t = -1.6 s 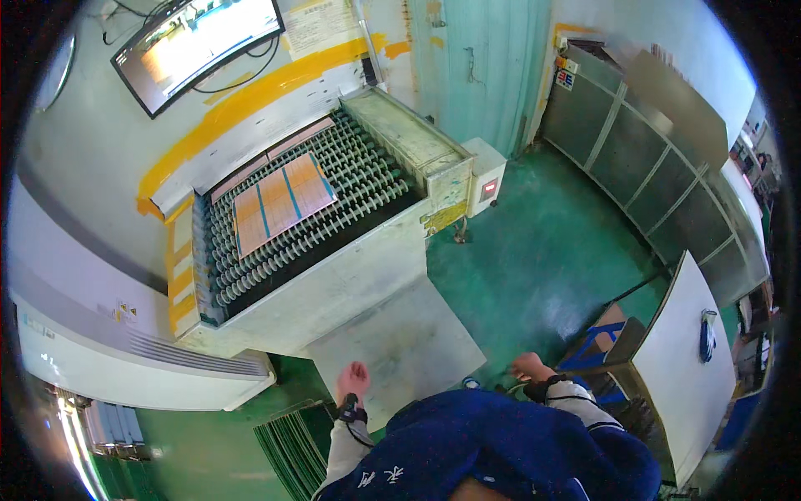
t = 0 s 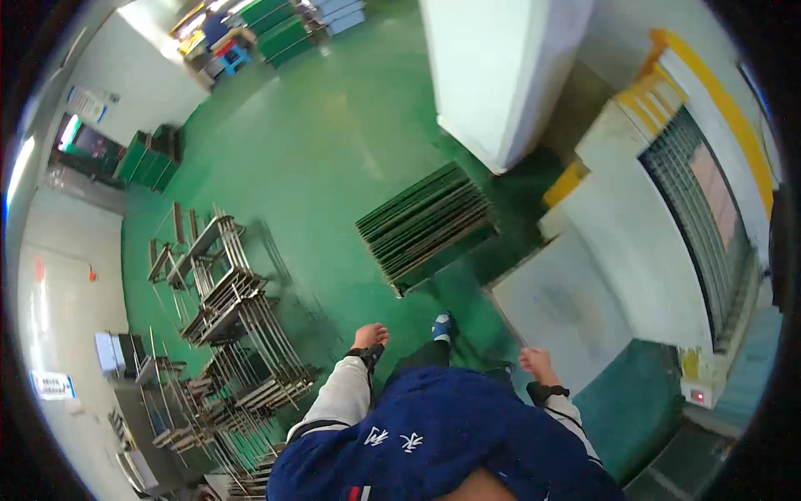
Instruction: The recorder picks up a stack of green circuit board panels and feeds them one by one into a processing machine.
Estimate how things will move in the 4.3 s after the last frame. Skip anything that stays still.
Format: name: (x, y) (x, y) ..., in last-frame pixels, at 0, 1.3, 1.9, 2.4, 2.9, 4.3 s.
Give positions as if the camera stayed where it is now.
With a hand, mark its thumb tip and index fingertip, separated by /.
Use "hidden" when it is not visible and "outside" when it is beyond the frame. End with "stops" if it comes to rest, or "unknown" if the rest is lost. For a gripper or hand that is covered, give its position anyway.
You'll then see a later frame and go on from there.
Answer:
metal rack of green circuit board panels: (425, 228) (425, 228) (425, 228) (425, 228) (430, 237) (437, 255)
left hand: (376, 323)/(383, 325) (381, 296)/(382, 296) (365, 275)/(371, 280) (359, 262)/(368, 272) (359, 277)/(365, 282) (371, 272)/(374, 276)
right hand: (525, 350)/(522, 353) (500, 227)/(510, 235) (496, 206)/(505, 216) (491, 183)/(498, 196) (492, 187)/(494, 194) (547, 210)/(538, 206)

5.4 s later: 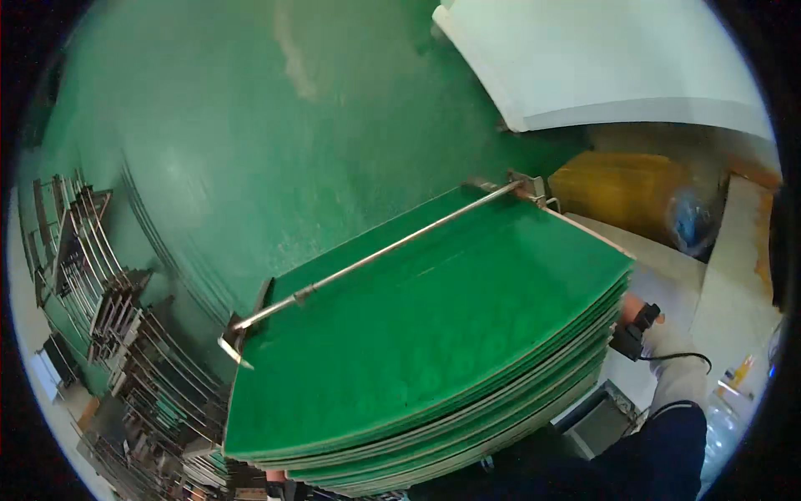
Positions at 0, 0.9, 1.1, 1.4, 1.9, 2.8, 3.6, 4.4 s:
metal rack of green circuit board panels: (432, 344) (443, 309) (477, 340) (544, 366) (537, 425) (626, 348) (631, 341) (649, 313)
left hand: (296, 417)/(294, 407) (250, 403)/(241, 374) (224, 397)/(223, 372) (294, 392)/(309, 354) (520, 330)/(512, 304) (566, 213)/(552, 190) (595, 283)/(551, 266) (417, 423)/(408, 418)
right hand: (606, 306)/(602, 293) (601, 314)/(595, 297) (606, 342)/(604, 326) (610, 387)/(609, 374) (568, 455)/(570, 445) (618, 399)/(615, 390) (654, 401)/(657, 397) (650, 397)/(670, 376)

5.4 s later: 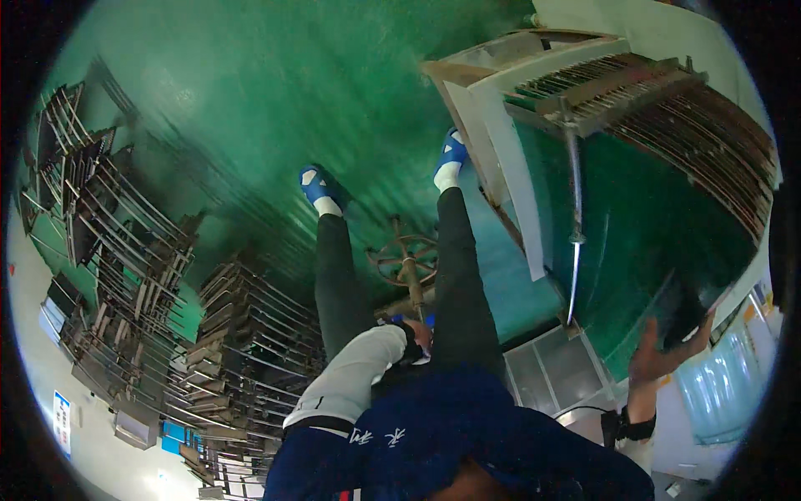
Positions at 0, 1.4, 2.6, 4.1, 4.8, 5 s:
metal swivel stool: (411, 276) (399, 263) hidden hidden hidden hidden
left hand: (427, 355)/(426, 345) (431, 321)/(432, 314) (321, 323)/(320, 316) (306, 273)/(309, 265) (411, 293)/(410, 280) (397, 273)/(395, 262)
right hand: (661, 317)/(711, 310) (663, 319)/(708, 307) (673, 323)/(718, 328) (668, 331)/(717, 336) (663, 344)/(711, 347) (660, 344)/(710, 350)

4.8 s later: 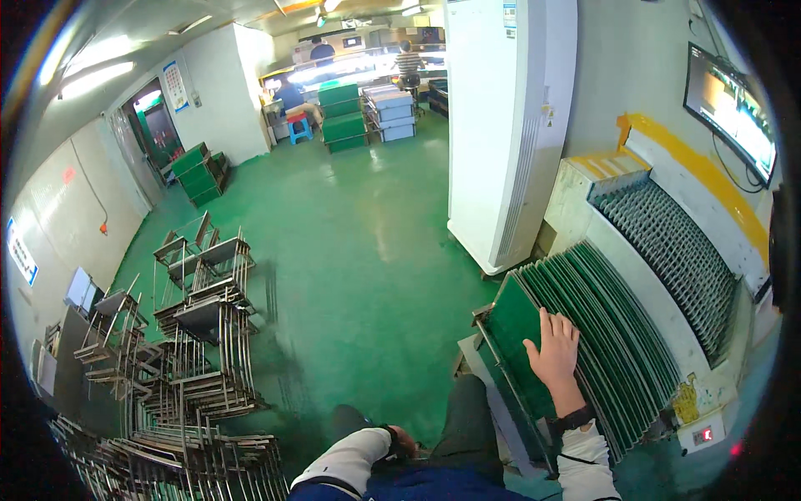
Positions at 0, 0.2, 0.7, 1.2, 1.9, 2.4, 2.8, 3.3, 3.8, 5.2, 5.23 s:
left hand: (407, 457)/(409, 457) (401, 456)/(401, 453) (408, 460)/(415, 459) (421, 461)/(426, 461) (422, 454)/(422, 456) (424, 454)/(424, 455) (427, 452)/(426, 454) (422, 453)/(422, 454) (419, 455)/(420, 456) stops
right hand: (531, 342)/(549, 311) (527, 342)/(544, 310) (527, 344)/(544, 312) (528, 341)/(548, 311) (527, 341)/(544, 316) (526, 340)/(544, 315) (526, 342)/(546, 315) (527, 342)/(544, 314) (525, 343)/(543, 314) (529, 355)/(534, 348) (532, 359)/(536, 355)

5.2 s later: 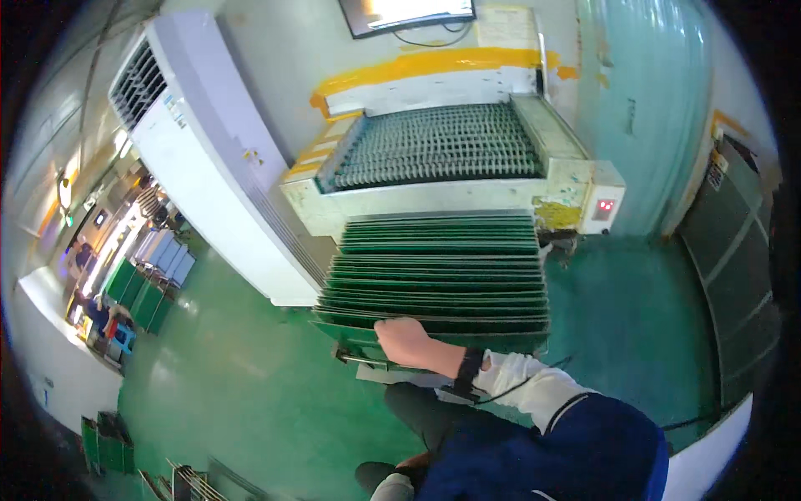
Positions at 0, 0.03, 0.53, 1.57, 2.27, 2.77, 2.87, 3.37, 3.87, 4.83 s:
right hand: (386, 344)/(384, 337) (393, 344)/(391, 338) (386, 335)/(392, 331) (389, 333)/(396, 326) (377, 337)/(383, 329) (388, 331)/(395, 323) stops

